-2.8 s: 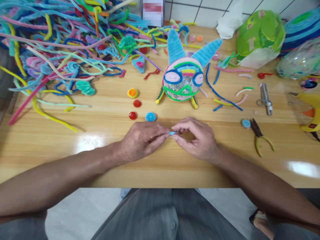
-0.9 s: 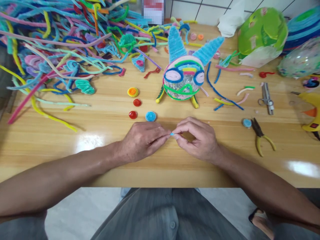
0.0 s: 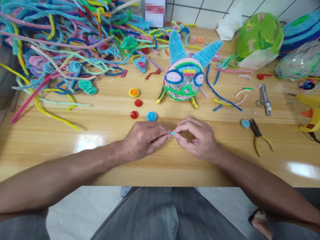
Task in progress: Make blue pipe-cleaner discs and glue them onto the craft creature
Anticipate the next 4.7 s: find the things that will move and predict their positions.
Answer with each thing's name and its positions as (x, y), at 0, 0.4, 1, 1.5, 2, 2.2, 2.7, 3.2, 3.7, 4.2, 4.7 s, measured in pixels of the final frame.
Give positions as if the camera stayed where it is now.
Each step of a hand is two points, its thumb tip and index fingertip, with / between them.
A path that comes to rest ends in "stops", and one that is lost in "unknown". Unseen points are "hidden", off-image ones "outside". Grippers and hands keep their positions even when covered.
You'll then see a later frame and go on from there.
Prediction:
right hand: (175, 133)/(174, 135) (175, 132)/(174, 133) (173, 133)/(173, 128) (172, 132)/(172, 127) (172, 131)/(171, 124) (172, 134)/(170, 125) (172, 132)/(170, 131) (172, 134)/(170, 133) (178, 125)/(177, 127) (179, 124)/(179, 128) (177, 127)/(178, 127)

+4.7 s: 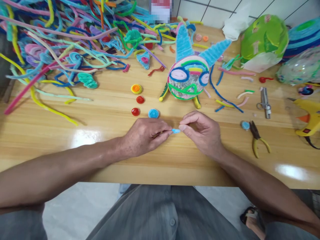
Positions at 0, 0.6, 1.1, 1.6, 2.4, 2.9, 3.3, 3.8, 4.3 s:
left hand: (171, 132)/(172, 133) (170, 132)/(172, 133) (170, 131)/(172, 134) (173, 130)/(172, 132) (172, 127)/(171, 132) (174, 134)/(171, 136) (176, 132)/(174, 132) (157, 104)/(144, 124) (185, 179)/(198, 149)
right hand: (179, 126)/(180, 126) (175, 133)/(173, 128) (174, 133)/(174, 129) (176, 128)/(177, 126) (177, 128)/(177, 124) (176, 130)/(174, 129) (177, 130)/(176, 127) (190, 116)/(188, 123) (162, 157)/(160, 153)

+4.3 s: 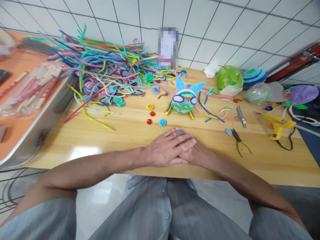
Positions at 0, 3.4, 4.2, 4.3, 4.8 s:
yellow hot glue gun: (278, 123) hidden (212, 131) stops
left hand: (187, 166)/(194, 143) (176, 159)/(183, 146) stops

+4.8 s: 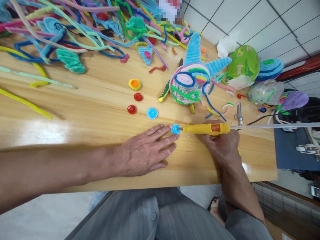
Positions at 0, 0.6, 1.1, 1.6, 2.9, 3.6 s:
right hand: (203, 129)/(203, 125) (202, 129)/(203, 125) (202, 130)/(203, 127) (203, 129)/(203, 126) (205, 130)/(206, 129) (206, 131)/(208, 131)

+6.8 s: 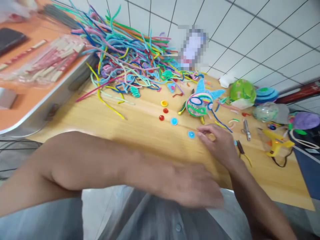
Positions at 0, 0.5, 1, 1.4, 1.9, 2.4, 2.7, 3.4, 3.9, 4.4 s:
red disc: (166, 111) (166, 111) (167, 113) (191, 133) (192, 138) (191, 139) (192, 141) (188, 142) (187, 138) (190, 137)
left hand: (200, 190)/(194, 191) (183, 168)/(178, 167) (185, 164)/(179, 165) (189, 137)/(186, 142) (193, 136)/(187, 142) (193, 138)/(188, 142) (194, 141)/(188, 144) (193, 141)/(185, 140) (191, 137)/(187, 138) (191, 137)/(186, 139)
right hand: (199, 133)/(198, 132) (174, 113)/(171, 113) (170, 113)/(169, 114) (196, 136)/(192, 137) (194, 142)/(194, 136) (192, 142)/(191, 138) (194, 141)/(193, 140) (191, 140)/(189, 140) (191, 139)/(188, 137) (188, 139)/(186, 137)

